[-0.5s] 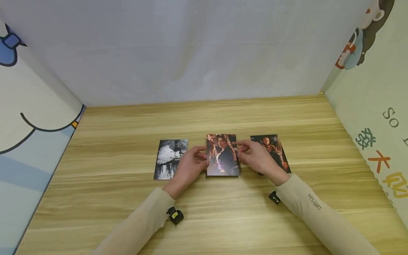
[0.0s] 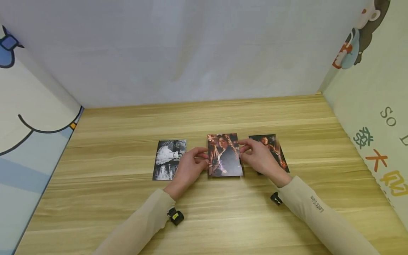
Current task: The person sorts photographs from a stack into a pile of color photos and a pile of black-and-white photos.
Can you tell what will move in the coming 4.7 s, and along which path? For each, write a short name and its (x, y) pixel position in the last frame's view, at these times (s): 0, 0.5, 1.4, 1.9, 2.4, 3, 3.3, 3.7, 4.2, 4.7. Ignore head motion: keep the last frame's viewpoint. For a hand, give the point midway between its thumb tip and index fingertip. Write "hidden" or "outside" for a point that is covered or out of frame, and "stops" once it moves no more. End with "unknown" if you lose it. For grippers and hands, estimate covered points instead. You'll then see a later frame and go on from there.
color photo of a woman in dark clothes: (224, 154) (228, 154) (237, 153) (242, 154) (248, 155) (254, 154) (257, 154) (260, 153) (263, 152) (264, 152)
left hand: (205, 155) (208, 154) (216, 154) (220, 155) (226, 155) (232, 154) (235, 154) (238, 154) (241, 153) (244, 153)
right hand: (235, 147) (238, 146) (247, 146) (253, 147) (258, 148) (264, 147) (267, 147) (269, 147) (271, 145) (273, 144)

